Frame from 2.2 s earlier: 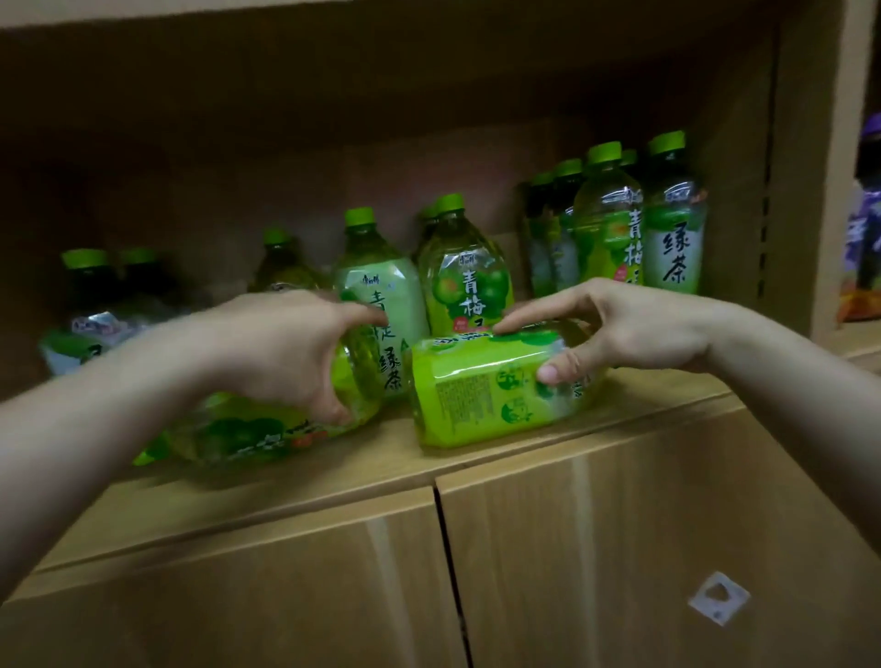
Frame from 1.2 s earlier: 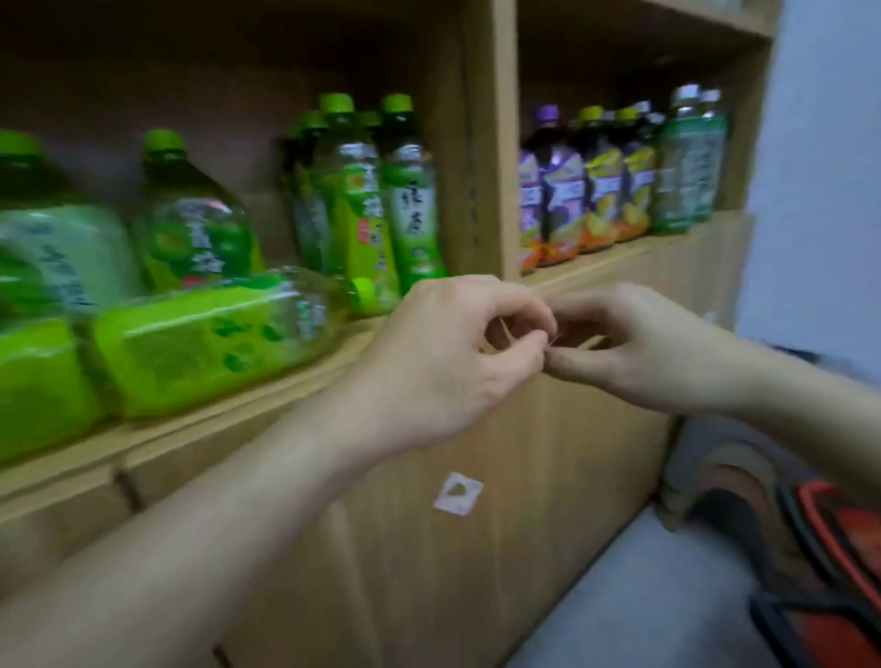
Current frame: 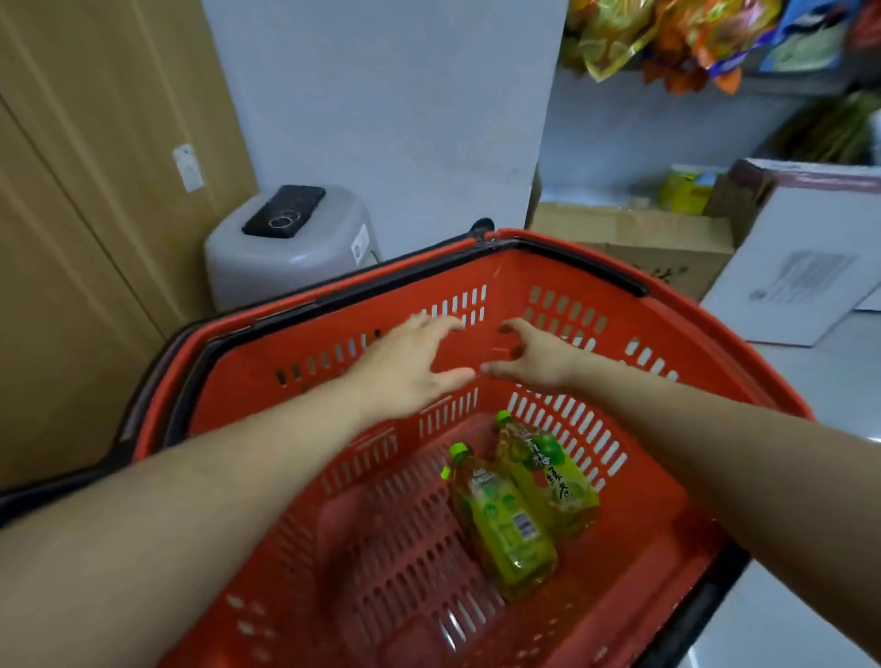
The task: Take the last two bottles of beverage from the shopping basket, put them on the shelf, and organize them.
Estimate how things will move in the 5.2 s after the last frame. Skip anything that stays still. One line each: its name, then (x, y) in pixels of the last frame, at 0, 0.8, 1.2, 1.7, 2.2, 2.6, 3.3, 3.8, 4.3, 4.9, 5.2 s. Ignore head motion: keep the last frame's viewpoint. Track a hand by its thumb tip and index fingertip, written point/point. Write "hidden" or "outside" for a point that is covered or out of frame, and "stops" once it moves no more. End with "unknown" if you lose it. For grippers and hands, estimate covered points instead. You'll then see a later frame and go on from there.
large green plum tea bottle: (501, 523) (515, 527) (507, 540) (474, 543) (469, 558) (451, 516) (431, 324) hidden hidden hidden hidden
large green plum tea bottle: (548, 475) (555, 477) (559, 501) (535, 527) (532, 531) (496, 423) (502, 318) hidden hidden hidden hidden
left hand: (474, 376)/(464, 328) (506, 500)/(465, 445) (495, 489)/(479, 468) (444, 478)/(475, 458) (450, 521)/(437, 502) (449, 479)/(423, 451) (414, 239)/(401, 227) unknown
right hand: (479, 366)/(497, 326) (520, 461)/(543, 426) (523, 485)/(538, 449) (503, 509)/(513, 459) (488, 513)/(486, 477) (481, 427)/(452, 361) (490, 324)/(465, 236) outside unknown

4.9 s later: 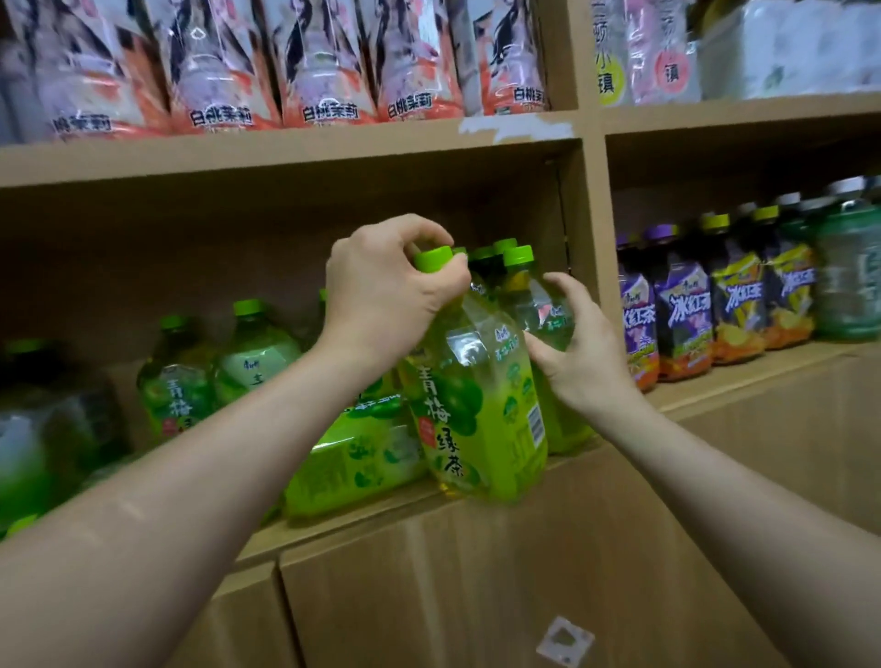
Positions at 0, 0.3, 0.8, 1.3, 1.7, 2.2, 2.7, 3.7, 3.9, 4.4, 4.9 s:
large green plum tea bottle: (148, 499) (148, 499) (148, 499) (148, 499) (148, 499) (148, 499) (156, 502) (162, 449) (153, 447) (161, 420) (172, 414)
large green plum tea bottle: (361, 452) (361, 452) (357, 452) (336, 418) (315, 394) (303, 416) (297, 419) (291, 417) (291, 417) (275, 418) (196, 436)
left hand: (468, 249)/(457, 244) (480, 254)/(470, 252) (397, 452)/(373, 373) (372, 408)/(331, 337) (362, 406)/(271, 320) (305, 458)/(281, 346) (134, 553)/(178, 429) (151, 497)/(116, 432) (140, 497)/(105, 438) (154, 454)/(129, 416) (176, 443)/(155, 413)
right hand: (513, 328)/(540, 276) (441, 402)/(479, 298) (449, 403)/(487, 302) (438, 394)/(482, 306) (415, 379)/(473, 289) (298, 411)/(335, 306) (307, 417)/(318, 321) (149, 482)/(217, 364) (260, 406)/(326, 316) (233, 463)/(297, 327) (135, 493)/(224, 337)

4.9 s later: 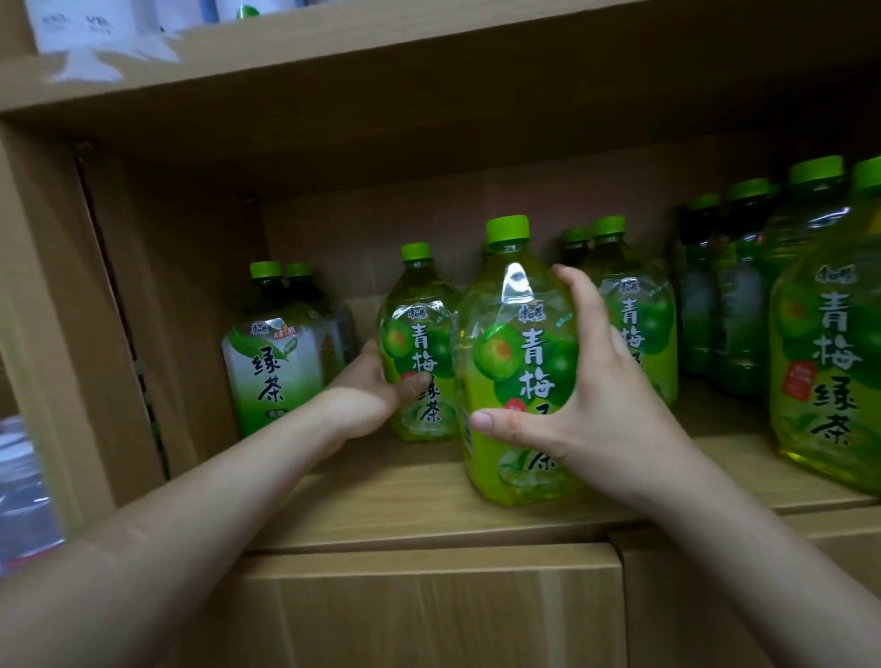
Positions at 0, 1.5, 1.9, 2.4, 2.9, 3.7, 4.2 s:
large green plum tea bottle: (421, 351) hidden (450, 288) stops
large green plum tea bottle: (524, 372) (421, 372) stops
large green plum tea bottle: (836, 351) (836, 351) (827, 347) (630, 383) (534, 367) (516, 340) (517, 347)
left hand: (435, 381)/(406, 348) (618, 330)/(617, 195) outside/(815, 235) (773, 387)/(623, 246) (472, 365)/(388, 254) (606, 445)/(625, 362) (603, 437)/(615, 329)
right hand: (468, 426)/(554, 255) outside outside (716, 496)/(714, 324) (541, 395)/(574, 340) outside outside

